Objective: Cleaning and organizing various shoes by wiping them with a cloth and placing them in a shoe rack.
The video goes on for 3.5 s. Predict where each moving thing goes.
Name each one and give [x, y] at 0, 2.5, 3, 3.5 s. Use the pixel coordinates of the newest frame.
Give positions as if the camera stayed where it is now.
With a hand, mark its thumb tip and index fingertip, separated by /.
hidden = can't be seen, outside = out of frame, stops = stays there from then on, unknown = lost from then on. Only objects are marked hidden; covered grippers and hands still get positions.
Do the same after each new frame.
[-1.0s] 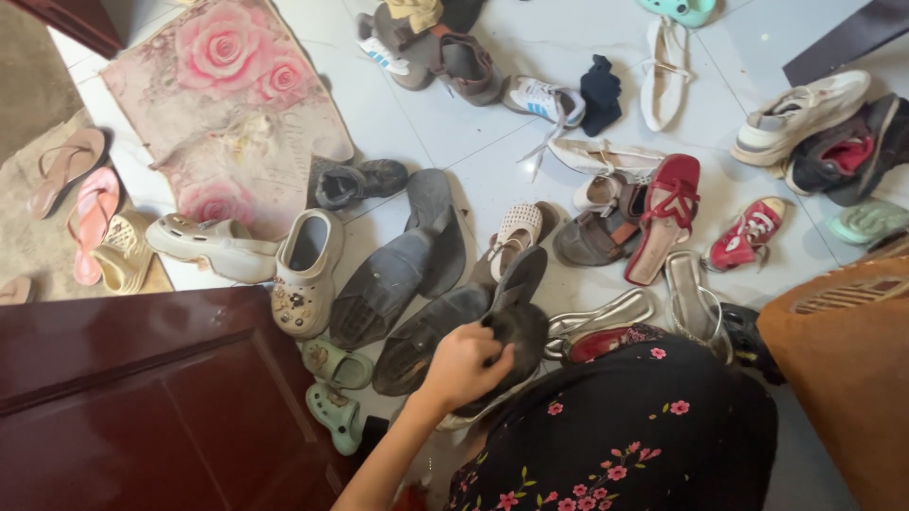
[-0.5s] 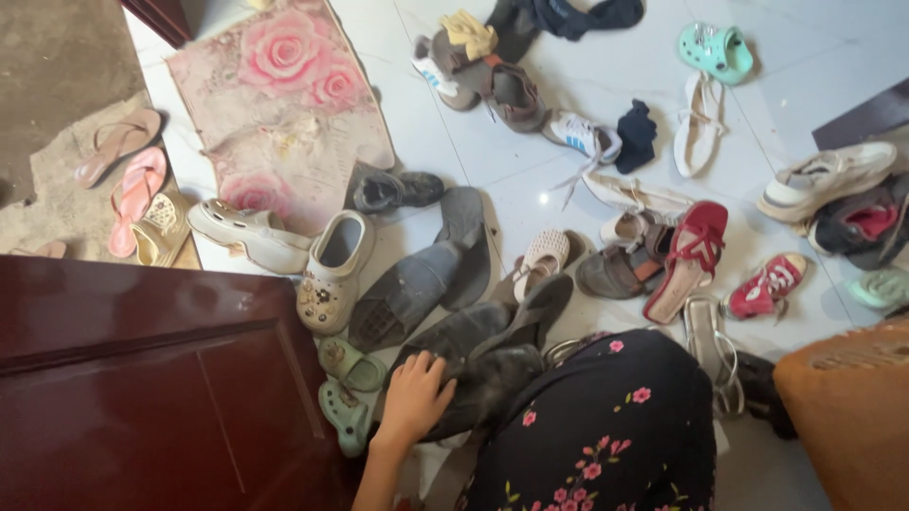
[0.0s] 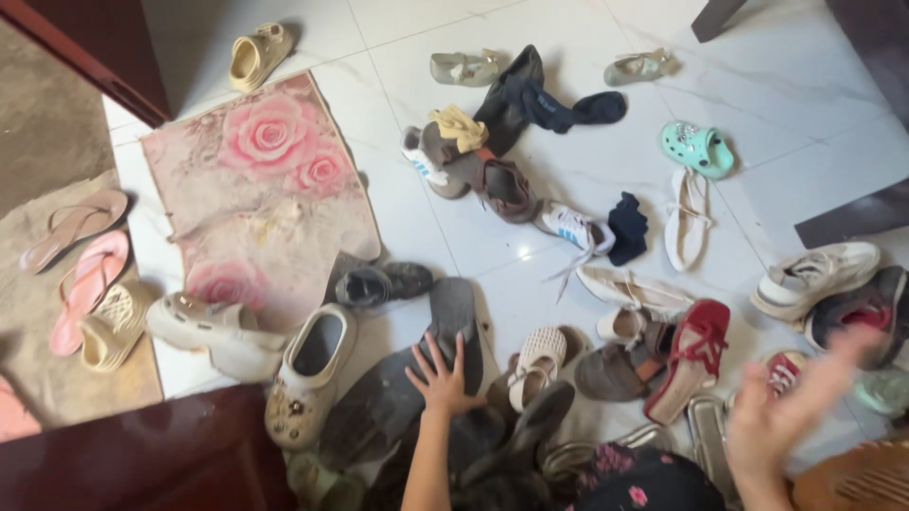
black leather loafer: [476, 451] [476, 451] [476, 451] outside
black leather loafer: [507, 102] [668, 132] hidden hidden
left hand: [489, 402]/[458, 331] [463, 370]/[456, 341] [490, 403]/[462, 347] outside
right hand: [750, 369]/[833, 348] [655, 145]/[680, 150] unknown

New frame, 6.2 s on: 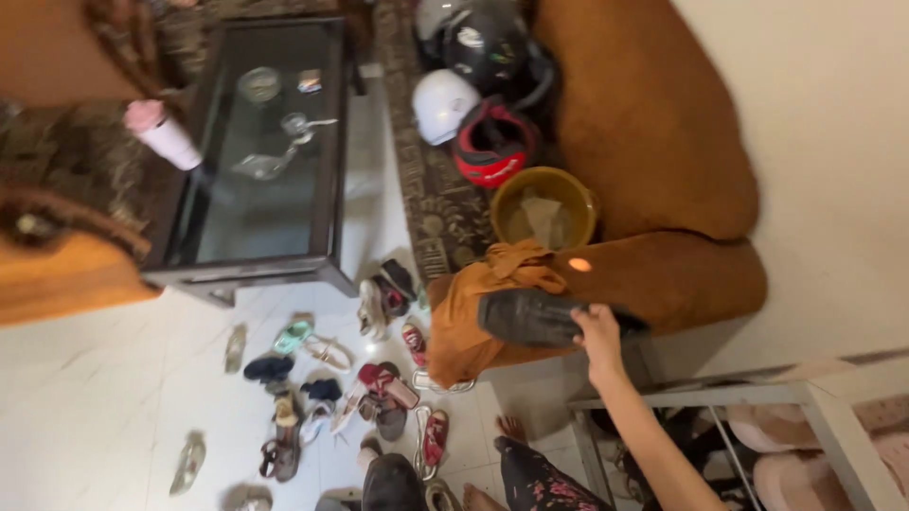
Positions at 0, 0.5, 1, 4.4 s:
black leather loafer: hidden hidden [435, 393] outside
black leather loafer: [551, 318] [650, 274] [661, 267] hidden
orange-brown cloth: [480, 305] [480, 305] [480, 305] outside
right hand: [578, 309]/[586, 314] [661, 247]/[675, 247] [663, 247]/[695, 237] outside

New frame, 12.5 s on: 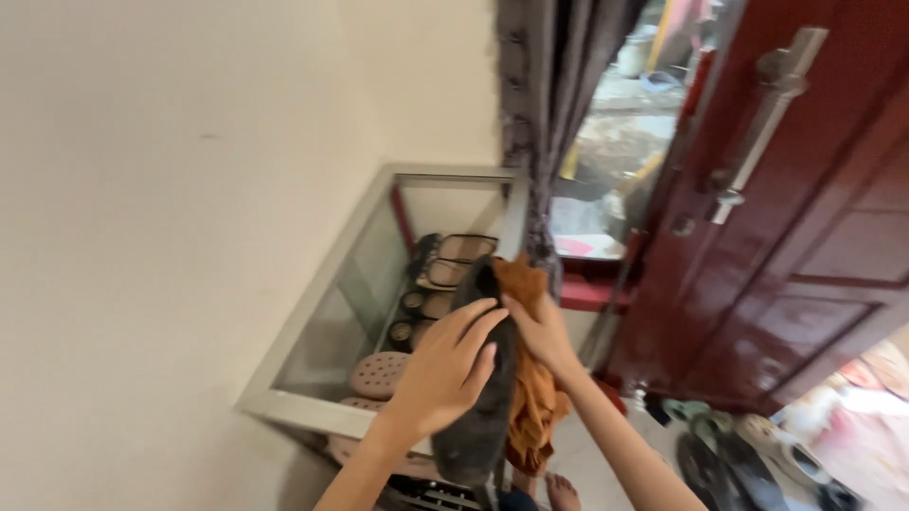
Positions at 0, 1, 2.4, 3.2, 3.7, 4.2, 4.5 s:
black leather loafer: [480, 390] [466, 378] [474, 404] [478, 390] [479, 388] [474, 405] [468, 403]
orange-brown cloth: [531, 369] [632, 448] [540, 400] [541, 385] [544, 394] [562, 484] [585, 507]
left hand: [489, 340]/[493, 308] [487, 339]/[475, 321] [497, 382]/[488, 361] [494, 377]/[486, 357] [499, 377]/[490, 356] [515, 396]/[513, 359] [483, 434]/[503, 356]
right hand: [509, 299]/[510, 278] [627, 452]/[619, 423] [534, 318]/[535, 305] [536, 351]/[547, 329] [528, 368]/[534, 351] [584, 457]/[582, 441] [611, 486]/[607, 469]

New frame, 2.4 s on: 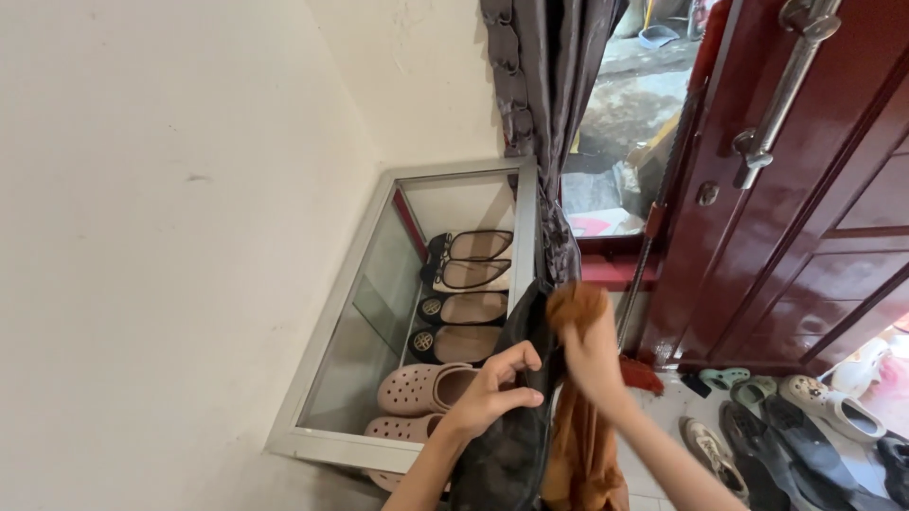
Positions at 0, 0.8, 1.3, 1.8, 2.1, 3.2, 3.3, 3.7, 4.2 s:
black leather loafer: [514, 419] [516, 403] [517, 401] [514, 419] [507, 415] [513, 349] [516, 343] [536, 360] [515, 354]
orange-brown cloth: [582, 405] [581, 386] [583, 393] [611, 479] [638, 497] [667, 477] [670, 475] [668, 452] [654, 421]
left hand: [535, 394]/[522, 371] [532, 388]/[520, 367] [537, 388]/[524, 365] [556, 406]/[548, 365] [527, 448]/[536, 360] [474, 330]/[482, 341] [465, 330]/[479, 326] [493, 342]/[517, 345] [465, 372]/[484, 357]
right hand: [565, 318]/[565, 304] [570, 351]/[579, 326] [563, 367]/[567, 348] [631, 449]/[627, 431] [663, 473]/[656, 456] unknown

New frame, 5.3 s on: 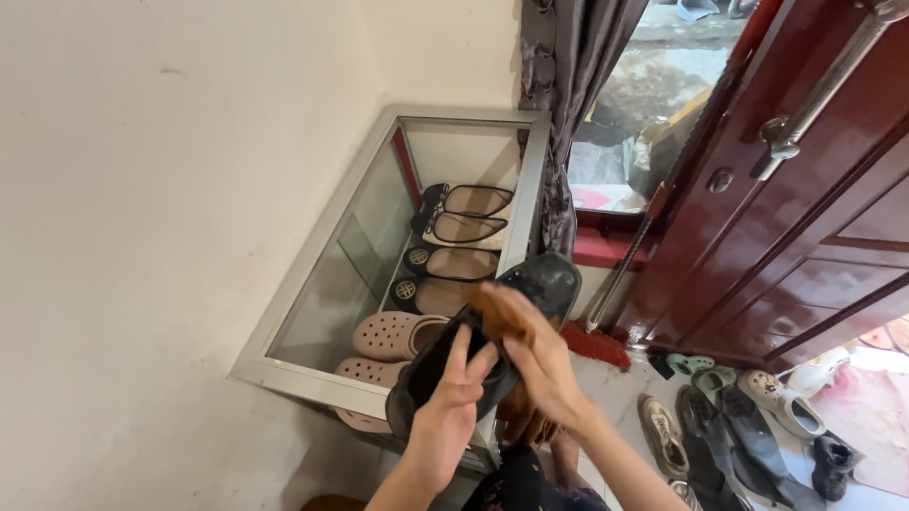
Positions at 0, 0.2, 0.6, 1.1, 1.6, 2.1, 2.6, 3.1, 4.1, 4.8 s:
black leather loafer: [480, 348] [482, 352] [483, 349] [482, 350] [486, 354] [491, 345] [486, 347] [484, 346] [488, 345] [491, 332]
orange-brown cloth: [511, 355] [491, 341] [519, 370] [545, 350] [545, 348] [543, 351] [556, 326] [554, 342] [565, 338] [515, 364]
left hand: [471, 383]/[472, 329] [487, 391]/[470, 321] [474, 381]/[460, 306] [493, 388]/[465, 309] [487, 391]/[465, 312] [479, 379]/[456, 301] [478, 351]/[475, 300] [463, 344]/[467, 304] [462, 341]/[469, 305] [465, 378]/[449, 349]
right hand: [508, 337]/[493, 292] [490, 353]/[474, 306] [505, 343]/[494, 297] [553, 334]/[552, 311] [539, 314]/[543, 290] [539, 354]/[536, 324] [522, 298]/[519, 267] [548, 295]/[554, 285] [555, 324]/[555, 297] [514, 395]/[508, 367]

